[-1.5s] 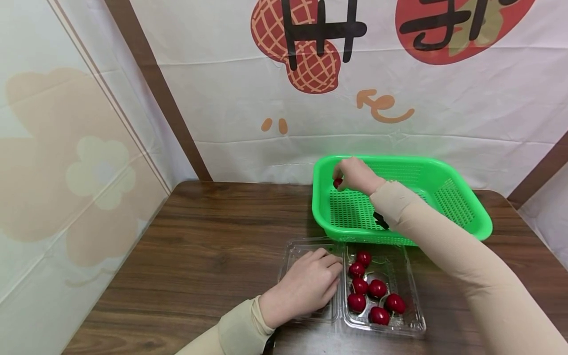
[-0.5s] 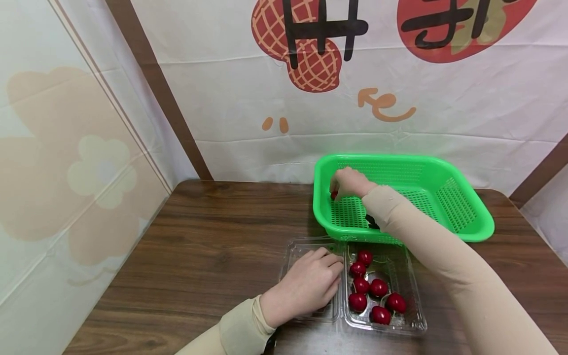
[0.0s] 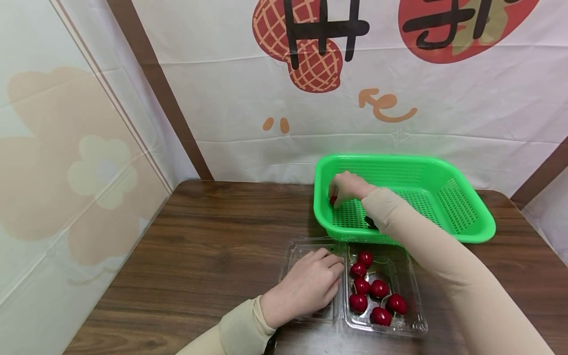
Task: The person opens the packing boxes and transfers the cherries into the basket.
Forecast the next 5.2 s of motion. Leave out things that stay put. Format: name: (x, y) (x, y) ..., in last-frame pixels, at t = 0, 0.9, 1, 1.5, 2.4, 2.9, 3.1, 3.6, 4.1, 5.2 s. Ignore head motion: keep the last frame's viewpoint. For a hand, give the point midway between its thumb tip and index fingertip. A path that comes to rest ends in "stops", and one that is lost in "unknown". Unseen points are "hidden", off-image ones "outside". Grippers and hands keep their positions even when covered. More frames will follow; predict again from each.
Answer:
right hand: (320, 202) (318, 202) (318, 202) (318, 201) (323, 192) (326, 189) (328, 188) (333, 189) (343, 194) (354, 214)

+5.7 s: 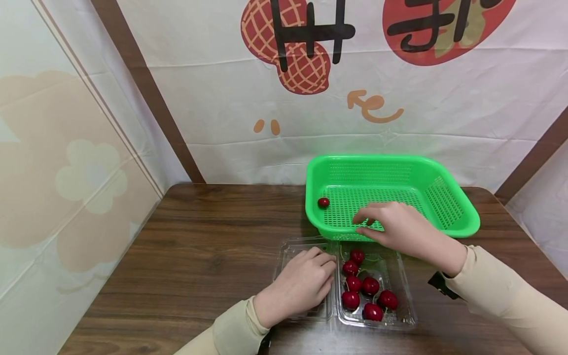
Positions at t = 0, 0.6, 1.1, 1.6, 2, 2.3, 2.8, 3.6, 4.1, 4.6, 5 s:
dark red cherry: (351, 300) (351, 300) (351, 300) (351, 300) (351, 300) (351, 300) (350, 301) (351, 300) (351, 299) (352, 294) (355, 288)
right hand: (344, 230) (342, 251) (341, 270) (339, 283) (339, 292) (339, 298) (339, 305) (340, 305) (338, 301) (338, 296) (342, 290)

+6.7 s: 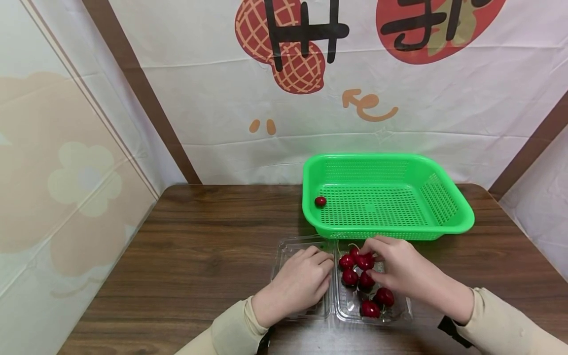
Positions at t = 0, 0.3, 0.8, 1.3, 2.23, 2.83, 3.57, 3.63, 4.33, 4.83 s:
dark red cherry: (366, 262) (366, 257) (367, 246) (367, 236) (363, 220) (357, 210) (354, 202) (354, 201) (353, 195) (349, 190)
right hand: (353, 264) (354, 259) (355, 249) (356, 239) (351, 222) (345, 213) (342, 206) (342, 206) (341, 199) (338, 193)

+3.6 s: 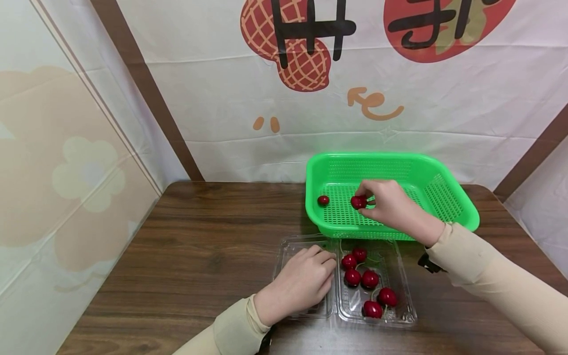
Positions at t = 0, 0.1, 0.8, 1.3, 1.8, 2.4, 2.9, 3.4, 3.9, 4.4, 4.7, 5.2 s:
dark red cherry: (359, 202) (358, 201) (357, 195) (354, 189) (351, 186) (347, 182) (344, 180) (341, 178) (340, 178) (340, 179) stops
right hand: (346, 206) (346, 205) (345, 198) (342, 193) (338, 189) (335, 186) (331, 183) (330, 182) (329, 181) (327, 181) (328, 183) (329, 186)

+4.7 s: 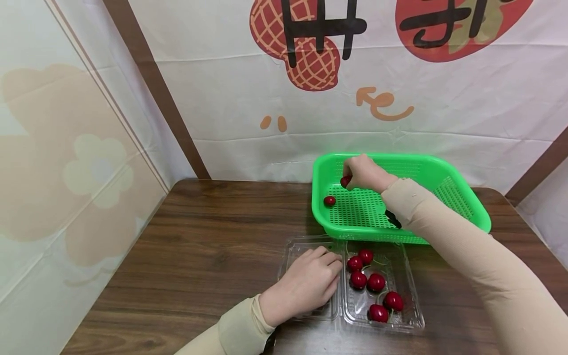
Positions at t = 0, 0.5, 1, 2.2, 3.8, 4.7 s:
dark red cherry: (346, 181) (346, 184) (345, 189) (341, 197) stops
right hand: (335, 183) (336, 187) (334, 191) (330, 198) (328, 199) (330, 184)

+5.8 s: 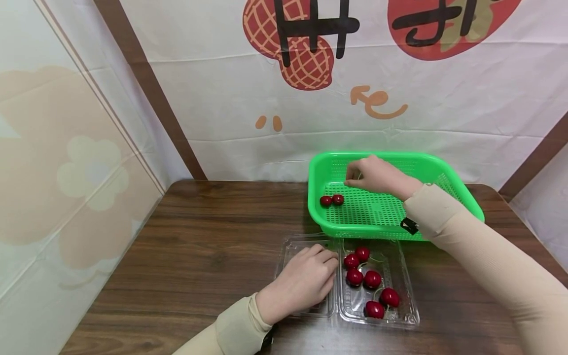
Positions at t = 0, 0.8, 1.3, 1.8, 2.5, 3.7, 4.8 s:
right hand: (334, 186) (341, 197) (342, 208) (344, 220) (348, 240) (347, 266) (342, 276)

